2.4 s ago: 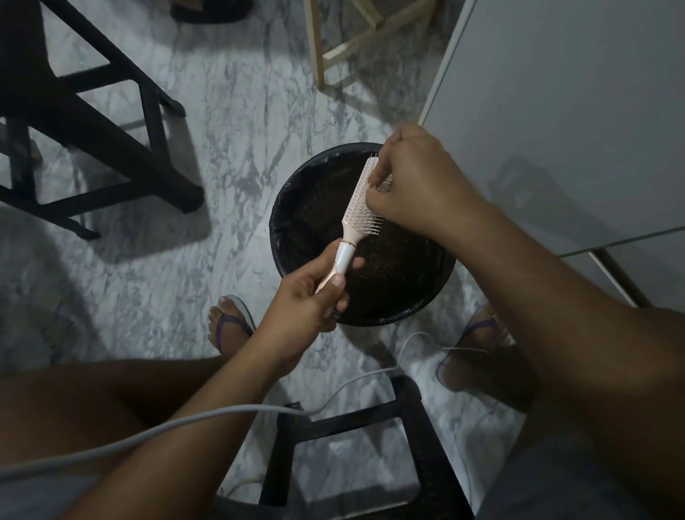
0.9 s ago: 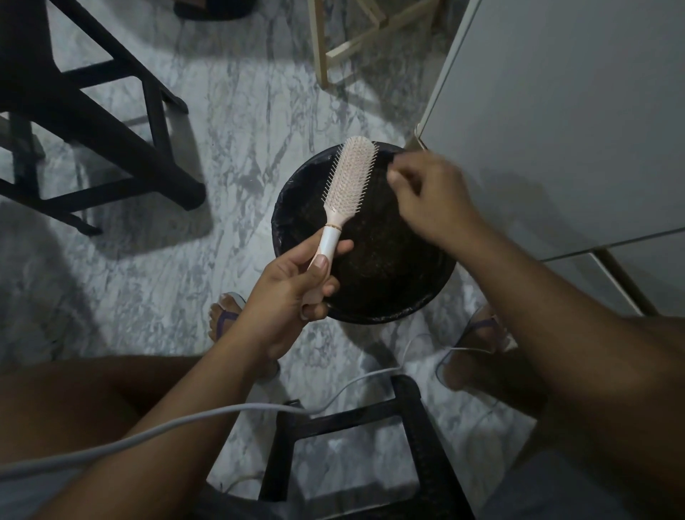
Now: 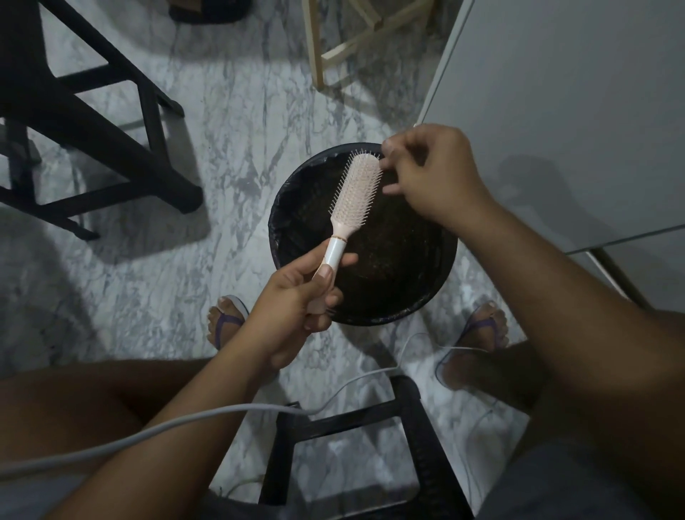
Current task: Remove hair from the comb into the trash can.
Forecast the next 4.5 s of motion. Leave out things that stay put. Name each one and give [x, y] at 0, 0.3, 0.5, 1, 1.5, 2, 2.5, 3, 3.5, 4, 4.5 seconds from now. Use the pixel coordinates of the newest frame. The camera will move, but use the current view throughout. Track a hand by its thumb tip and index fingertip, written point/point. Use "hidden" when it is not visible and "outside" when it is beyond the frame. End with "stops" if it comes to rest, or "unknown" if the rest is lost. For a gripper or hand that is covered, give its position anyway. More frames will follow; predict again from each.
pink hairbrush: [341, 229] [331, 219] [336, 225] [346, 231] [341, 223] [329, 224] [340, 232] [342, 226] [346, 227] [347, 231] [341, 227]
left hand: [333, 270]/[346, 241] [325, 263]/[336, 234] [329, 267]/[339, 237] [336, 274]/[349, 239] [333, 264]/[343, 230] [325, 257]/[339, 228] [331, 269]/[343, 237] [332, 268]/[344, 232] [336, 270]/[346, 232] [333, 274]/[341, 236] [331, 266]/[338, 230]
right hand: [385, 143]/[382, 154] [401, 191]/[396, 205] [389, 156]/[386, 161] [365, 188]/[369, 183] [374, 153]/[378, 157] [349, 199]/[337, 174] [357, 196]/[356, 193] [376, 175]/[378, 170] [384, 155]/[390, 134] [384, 150]/[391, 154] [369, 176]/[372, 168]

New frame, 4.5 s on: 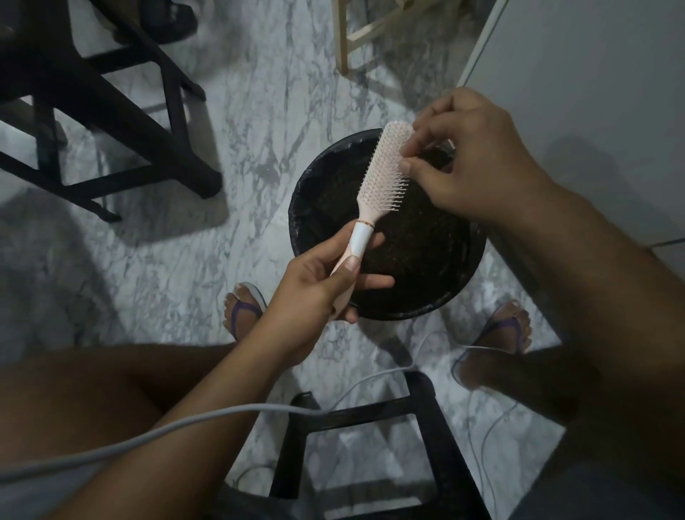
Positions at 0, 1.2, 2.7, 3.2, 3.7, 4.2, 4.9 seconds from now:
pink hairbrush: [368, 217] [373, 232] [371, 231] [371, 231] [363, 222] [375, 221] [370, 228]
left hand: [356, 258]/[364, 219] [369, 276]/[378, 242] [360, 273]/[368, 240] [360, 272]/[367, 236] [351, 263]/[360, 230] [360, 263]/[372, 229] [351, 270]/[367, 237]
right hand: [400, 162]/[404, 153] [413, 144]/[410, 151] [390, 174]/[392, 168] [392, 172]/[399, 168] [457, 103]/[444, 121] [432, 109]/[416, 124] [420, 124]/[442, 185]

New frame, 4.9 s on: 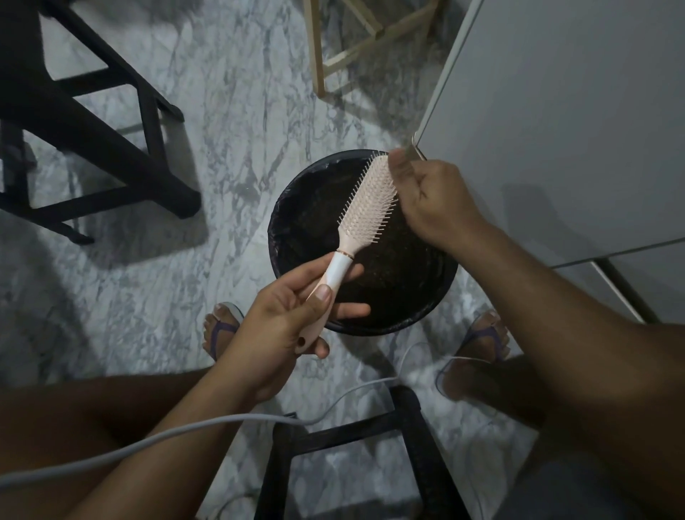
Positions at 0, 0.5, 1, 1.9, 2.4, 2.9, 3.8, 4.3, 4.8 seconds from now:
pink hairbrush: [346, 248] [334, 254] [338, 247] [336, 260] [327, 249] [342, 249] [335, 253] [324, 247] [351, 195]
left hand: [328, 289]/[343, 255] [323, 289]/[337, 259] [325, 286]/[339, 254] [324, 294]/[338, 263] [317, 287]/[334, 260] [333, 282]/[350, 254] [325, 288]/[335, 260] [317, 277]/[325, 251] [342, 232]/[358, 199]
right hand: [389, 149]/[413, 205] [371, 172]/[377, 147] [370, 186]/[366, 168] [352, 188]/[357, 157] [351, 194]/[356, 160] [362, 161]/[370, 205] [377, 153]/[357, 166] [385, 202]/[392, 176] [386, 124]/[402, 86]

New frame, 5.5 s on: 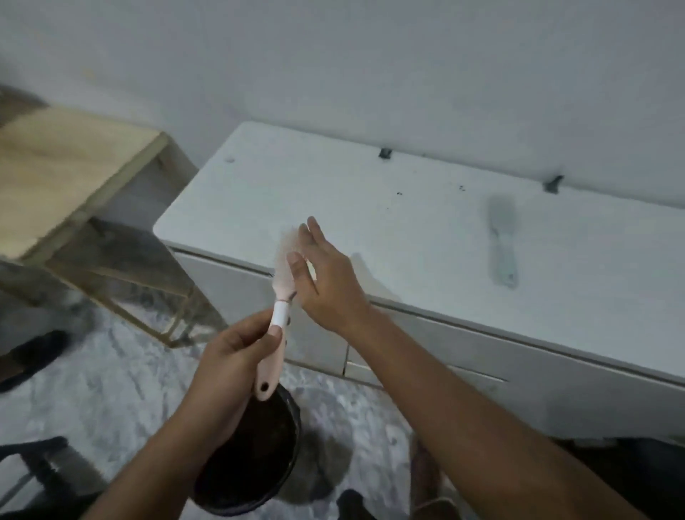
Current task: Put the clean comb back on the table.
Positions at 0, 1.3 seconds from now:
pink hairbrush: [281, 306] [459, 223]
left hand: [277, 331]/[289, 307] [464, 230]/[463, 225]
right hand: [294, 254]/[303, 229] [459, 216]/[474, 180]

